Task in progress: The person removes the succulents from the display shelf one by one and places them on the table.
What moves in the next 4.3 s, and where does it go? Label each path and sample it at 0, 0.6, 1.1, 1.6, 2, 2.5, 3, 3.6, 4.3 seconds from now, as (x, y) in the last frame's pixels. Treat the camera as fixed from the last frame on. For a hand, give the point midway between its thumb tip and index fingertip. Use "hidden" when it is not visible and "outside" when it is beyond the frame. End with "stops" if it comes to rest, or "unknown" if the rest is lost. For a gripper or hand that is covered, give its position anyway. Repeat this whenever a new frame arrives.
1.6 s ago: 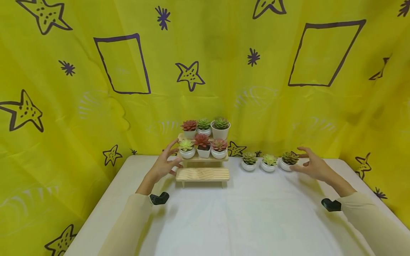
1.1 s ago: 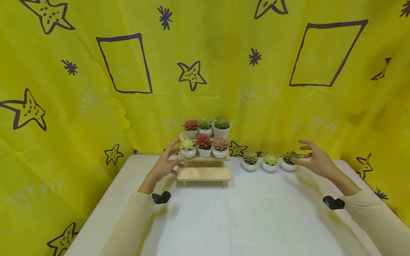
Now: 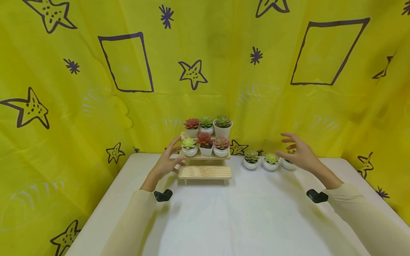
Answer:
right hand: (282, 144) (266, 143) (250, 143) (236, 146) (229, 148) stops

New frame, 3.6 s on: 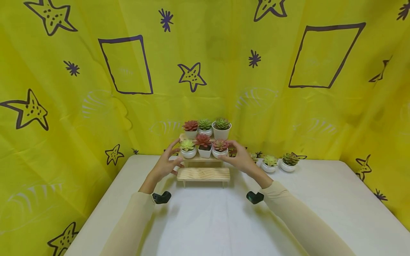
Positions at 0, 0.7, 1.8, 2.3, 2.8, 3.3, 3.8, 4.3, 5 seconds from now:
pink succulent in round white pot: (220, 149) (220, 149) (231, 151) (239, 157) (244, 161) (248, 167) (250, 171) (250, 174) (253, 176)
right hand: (225, 150) (225, 150) (234, 154) (243, 159) (248, 163) (253, 168) (254, 173) (255, 176) (256, 177)

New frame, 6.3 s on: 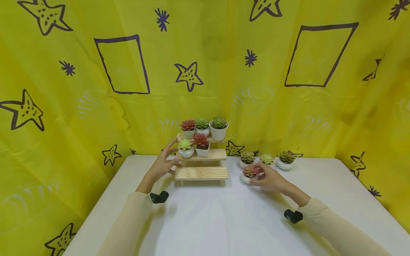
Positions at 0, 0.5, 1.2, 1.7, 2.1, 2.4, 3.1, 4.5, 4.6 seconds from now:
right hand: (253, 175) (256, 169) (261, 159) (260, 156) (254, 152) (247, 150) (227, 149) (209, 148) (208, 148)

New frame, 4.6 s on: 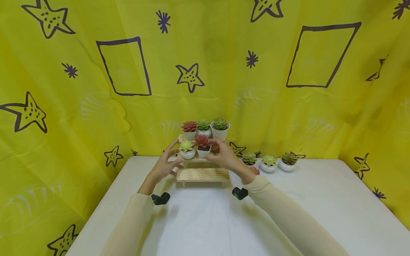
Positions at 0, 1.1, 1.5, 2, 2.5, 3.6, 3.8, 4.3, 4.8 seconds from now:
red succulent in square white pot: (203, 146) (203, 146) (203, 147) (204, 146) (211, 147) (249, 157) (260, 158) (274, 165) (276, 169)
right hand: (210, 149) (210, 148) (210, 149) (211, 149) (218, 150) (256, 158) (267, 161) (281, 167) (282, 171)

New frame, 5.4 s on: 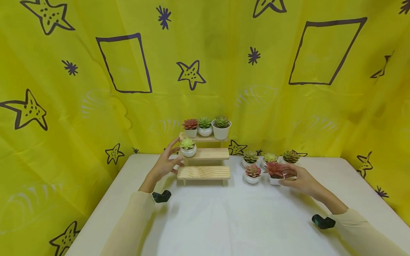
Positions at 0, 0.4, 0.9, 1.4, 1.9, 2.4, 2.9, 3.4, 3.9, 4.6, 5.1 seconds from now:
right hand: (281, 175) (282, 177) (282, 177) (281, 177) (282, 175) (288, 168) (287, 163) (282, 158) (268, 152) (238, 146) (216, 147)

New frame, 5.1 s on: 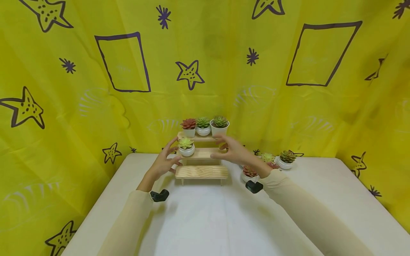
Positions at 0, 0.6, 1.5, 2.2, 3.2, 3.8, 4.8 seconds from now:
light green succulent in round white pot: (186, 146) (186, 146) (186, 147) (186, 146) (188, 146) (197, 149) (239, 148)
right hand: (215, 146) (198, 146) (190, 147) (190, 146) (192, 146) (200, 148) (243, 149)

